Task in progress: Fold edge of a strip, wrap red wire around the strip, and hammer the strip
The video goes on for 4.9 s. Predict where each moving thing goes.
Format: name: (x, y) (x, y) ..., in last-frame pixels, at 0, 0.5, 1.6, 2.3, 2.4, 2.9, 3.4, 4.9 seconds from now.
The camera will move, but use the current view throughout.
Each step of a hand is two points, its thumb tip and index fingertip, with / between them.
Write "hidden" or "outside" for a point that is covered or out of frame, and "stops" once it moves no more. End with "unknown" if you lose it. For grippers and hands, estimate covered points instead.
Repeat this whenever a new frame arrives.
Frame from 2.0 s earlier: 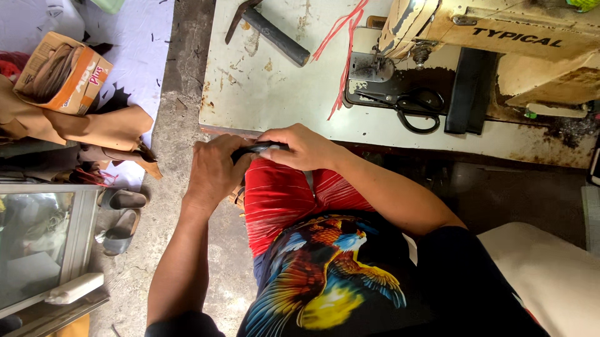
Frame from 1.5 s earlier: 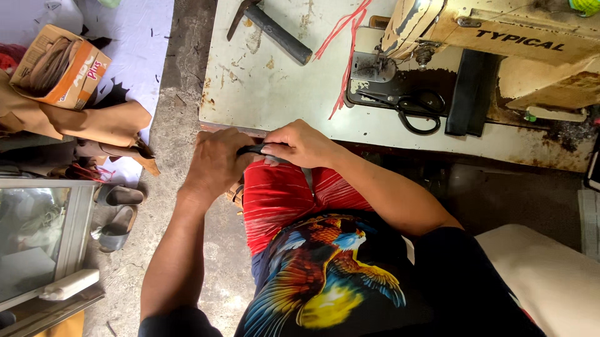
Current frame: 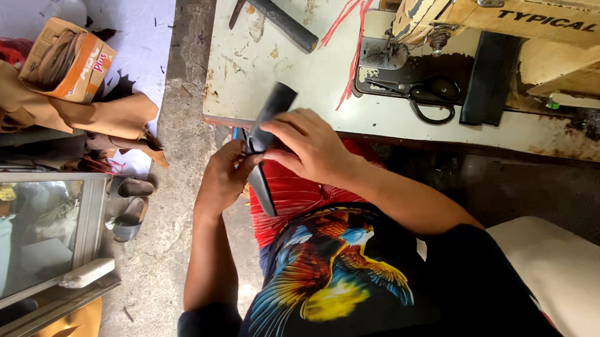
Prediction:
black leather strip: (256, 148) (251, 153) (270, 163) (273, 160) (274, 161) (275, 161) (274, 184) (205, 146)
left hand: (262, 157)/(257, 155) (255, 160)/(254, 152) (276, 160)/(276, 162) (272, 161)/(270, 165) (272, 162)/(270, 166) (274, 168)/(276, 163) (282, 177)/(281, 177) (204, 158)/(211, 158)
right hand: (262, 154)/(258, 124) (273, 141)/(275, 152) (275, 157)/(280, 168) (280, 143)/(284, 157) (279, 151)/(285, 160) (280, 150)/(283, 157) (279, 168)/(284, 168) (296, 69)/(284, 52)

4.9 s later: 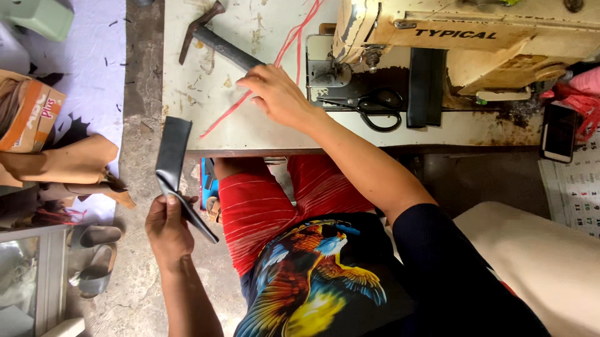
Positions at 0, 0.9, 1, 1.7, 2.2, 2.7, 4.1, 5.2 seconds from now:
black leather strip: (172, 184) (204, 159) (204, 157) (202, 161) (210, 168) (248, 188) (221, 168) (225, 152)
red plastic string: (230, 111) (189, 184) (190, 182) (196, 170) (205, 175) (234, 177) (221, 162) (215, 145)
left hand: (172, 197)/(179, 196) (203, 169)/(207, 168) (204, 169)/(208, 167) (186, 167)/(203, 176) (198, 169)/(206, 174) (244, 188)/(238, 186) (216, 163)/(217, 162) (215, 140)/(214, 143)
right hand: (253, 100)/(240, 85) (211, 175)/(210, 168) (209, 171)/(212, 166) (218, 168)/(220, 168) (228, 165)/(230, 165) (222, 165)/(234, 164) (221, 153)/(221, 151) (218, 141)/(224, 142)

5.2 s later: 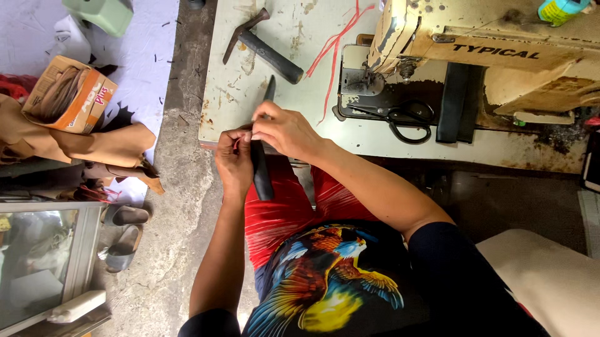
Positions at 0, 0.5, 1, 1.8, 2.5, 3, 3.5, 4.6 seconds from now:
black leather strip: (257, 145) (257, 137) (248, 141) (269, 139) (267, 139) (274, 141) (266, 132) (262, 139)
red plastic string: (248, 138) (253, 136) (241, 141) (270, 132) (266, 126) (269, 134) (270, 136) (262, 134)
left hand: (249, 134)/(248, 136) (244, 134)/(242, 136) (236, 136)/(239, 137) (271, 133)/(269, 135) (272, 127)/(269, 130) (267, 127)/(264, 132) (268, 138)/(266, 135) (258, 139)/(260, 144)
right hand: (253, 134)/(257, 135) (263, 135)/(266, 140) (251, 138)/(258, 139) (279, 121)/(278, 123) (271, 115)/(269, 116) (280, 132)/(279, 133) (281, 137)/(285, 137) (264, 133)/(260, 131)

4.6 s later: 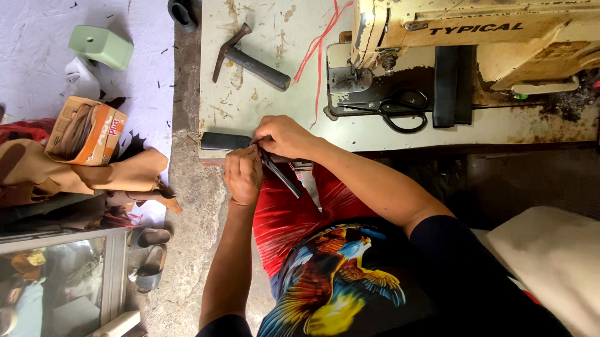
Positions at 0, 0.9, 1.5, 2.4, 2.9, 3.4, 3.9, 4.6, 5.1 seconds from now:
black leather strip: (258, 150) (257, 147) (257, 141) (257, 159) (263, 157) (249, 155) (246, 149) (239, 146) (257, 157)
red plastic string: (257, 145) (256, 140) (255, 140) (252, 167) (251, 171) (248, 160) (243, 148) (242, 149) (256, 153)
left hand: (253, 150)/(256, 155) (252, 144)/(250, 150) (249, 143)/(244, 148) (246, 159)/(247, 163) (250, 172)/(256, 172) (246, 164)/(252, 167) (241, 154)/(247, 153) (248, 154)/(252, 155) (249, 154)/(253, 154)
right hand: (258, 144)/(255, 142) (263, 141)/(248, 127) (261, 133)/(263, 131) (265, 171)/(262, 171) (260, 181)/(263, 177) (248, 155)/(255, 165) (256, 150)/(253, 150) (256, 154)/(263, 161) (267, 149)/(264, 149)

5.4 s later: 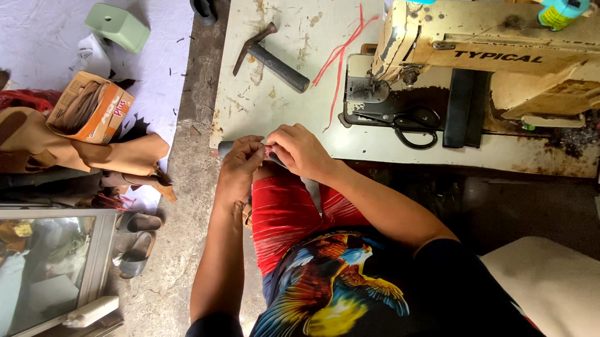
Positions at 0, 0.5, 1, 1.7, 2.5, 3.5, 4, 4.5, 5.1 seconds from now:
black leather strip: (267, 154) (265, 139) (260, 136) (259, 143) (259, 125) (259, 145) (260, 142) (255, 134) (247, 121)
red plastic string: (267, 147) (269, 139) (264, 133) (263, 140) (250, 113) (257, 140) (255, 142) (252, 133) (246, 118)
left hand: (264, 150)/(266, 153) (255, 144)/(257, 147) (244, 138)/(242, 136) (245, 137)/(244, 136) (281, 142)/(254, 119) (262, 144)/(264, 142) (261, 143)/(264, 141) (257, 136)/(252, 126) (252, 132)/(241, 132)
right hand: (274, 145)/(269, 143) (287, 125)/(289, 133) (285, 141)/(279, 132) (271, 142)/(273, 152) (274, 80)/(279, 55) (272, 130)/(268, 128) (268, 132)/(265, 134) (260, 116)/(266, 120) (244, 105)/(250, 100)

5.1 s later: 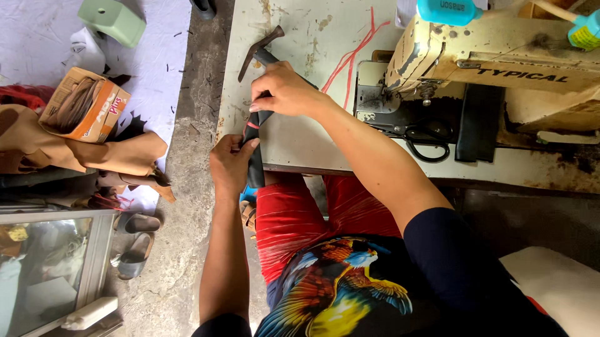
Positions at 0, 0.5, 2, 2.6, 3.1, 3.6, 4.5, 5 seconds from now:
hammer with black handle: (268, 59) (268, 59) (266, 115) (260, 109) (268, 121) (274, 118) (270, 129) (266, 136)
left hand: (258, 140)/(246, 139) (270, 142)/(253, 124) (274, 134)/(219, 84) (264, 142)/(254, 126) (265, 142)/(252, 131) (263, 144)/(248, 137) (262, 157)/(252, 146) (261, 158)/(255, 154)
right hand: (250, 112)/(256, 107) (247, 118)/(254, 109) (283, 132)/(288, 126) (275, 124)/(280, 118) (281, 140)/(287, 131) (289, 137)/(292, 130) (287, 147)/(297, 142) (282, 154)/(291, 148)

